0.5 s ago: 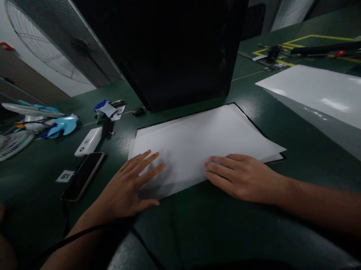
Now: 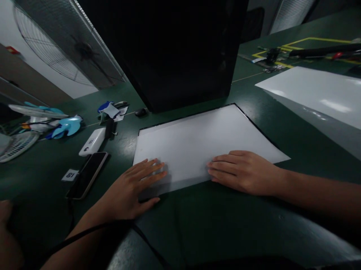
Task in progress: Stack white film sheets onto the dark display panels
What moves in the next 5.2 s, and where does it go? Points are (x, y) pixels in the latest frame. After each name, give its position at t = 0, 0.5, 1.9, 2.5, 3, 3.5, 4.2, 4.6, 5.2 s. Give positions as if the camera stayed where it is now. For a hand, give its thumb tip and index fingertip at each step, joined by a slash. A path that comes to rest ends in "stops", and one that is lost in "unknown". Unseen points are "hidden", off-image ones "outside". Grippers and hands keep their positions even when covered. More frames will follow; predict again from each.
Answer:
matte white diffuser sheet: (200, 150) (199, 146) (194, 143) stops
glossy white film sheet: (319, 92) (319, 92) (319, 92) (319, 92) (342, 98) (338, 99) (336, 101) (333, 96) (248, 28)
left hand: (155, 196)/(168, 173) (153, 187)/(165, 173) stops
right hand: (216, 178)/(209, 174) (219, 177)/(209, 175) (275, 102)/(295, 90) (281, 101)/(291, 100) (277, 101)/(293, 96) (275, 102)/(288, 102) (270, 103)/(285, 100) (288, 96)/(296, 92) (305, 89)/(331, 46)

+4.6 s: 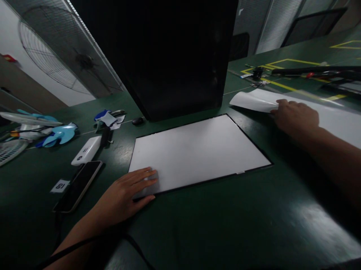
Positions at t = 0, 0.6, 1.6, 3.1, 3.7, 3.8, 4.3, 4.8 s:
glossy white film sheet: (305, 111) (234, 60) (212, 149) (193, 153) stops
left hand: (148, 194)/(158, 181) (149, 195)/(158, 182) (143, 174)/(143, 168) (145, 175)/(140, 162) stops
right hand: (271, 109)/(278, 105) (281, 105)/(296, 73) (220, 147)/(214, 134) (233, 130)/(234, 118) (232, 130)/(233, 118) (233, 130)/(233, 119) (236, 129)/(235, 120) (236, 129)/(235, 129)

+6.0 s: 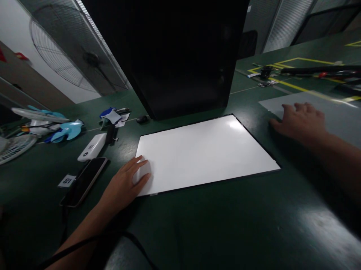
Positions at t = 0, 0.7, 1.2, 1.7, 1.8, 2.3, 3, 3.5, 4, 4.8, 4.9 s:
translucent glossy film sheet: (322, 124) (320, 123) (305, 128) (253, 143) (239, 147) (220, 148) (209, 154) (200, 156) (200, 155) stops
right hand: (269, 115)/(285, 106) (269, 117)/(275, 110) (266, 118)/(261, 105) (230, 163)/(208, 160) (225, 171)/(203, 167) (242, 130)/(243, 117) (241, 129)/(246, 117) (238, 130)/(239, 121) (236, 134)/(236, 123) (235, 140)/(230, 126) (235, 139)/(229, 126)

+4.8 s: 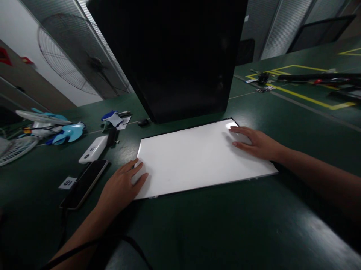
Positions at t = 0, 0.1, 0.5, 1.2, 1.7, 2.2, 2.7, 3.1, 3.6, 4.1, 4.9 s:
translucent glossy film sheet: (197, 157) (197, 157) (197, 157) (196, 156) (197, 156) (196, 156) (196, 156) (195, 155) (195, 154) (195, 153) (193, 151)
left hand: (144, 174)/(142, 164) (144, 174)/(142, 164) (145, 174)/(142, 165) (148, 175)/(145, 162) (148, 176)/(146, 163) (148, 176)/(146, 163) (147, 174)/(143, 161) (146, 173)/(142, 160) (146, 173)/(143, 160) (144, 172)/(144, 160) (129, 167)/(137, 159)
right hand: (234, 143)/(229, 130) (234, 143)/(228, 130) (232, 150)/(222, 138) (229, 187)/(209, 160) (229, 186)/(209, 162) (228, 185)/(208, 160) (228, 182)/(210, 167) (228, 179)/(215, 171) (227, 178)/(218, 172) (234, 184)/(228, 181) (240, 182)/(237, 180)

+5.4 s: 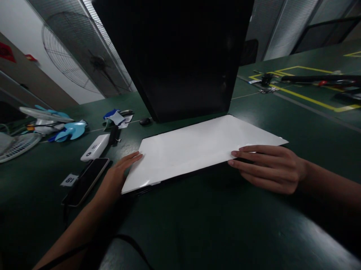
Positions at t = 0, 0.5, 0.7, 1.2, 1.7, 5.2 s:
left hand: (137, 174)/(141, 157) (131, 173)/(138, 164) (131, 175)/(137, 169) (136, 175)/(141, 175) (136, 177)/(143, 171) (145, 173)/(145, 162)
right hand: (245, 178)/(241, 177) (247, 169)/(245, 170) (248, 167)/(244, 168) (236, 176)/(232, 165) (235, 161)/(225, 159) unknown

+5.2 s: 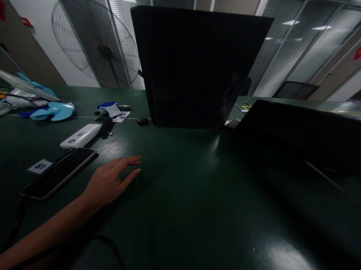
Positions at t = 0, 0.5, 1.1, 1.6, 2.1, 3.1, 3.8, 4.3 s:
dark display panel: hidden hidden (208, 179) (189, 176) (194, 181) stops
translucent grey film sheet: hidden hidden hidden hidden hidden (305, 163) (303, 162) (260, 165)
left hand: (138, 172)/(139, 162) (140, 171)/(139, 160) (102, 149)/(119, 154) (138, 176)/(145, 162) (139, 177)/(143, 164) (137, 171)/(135, 165) (137, 170)/(136, 164) (140, 172)/(138, 158)

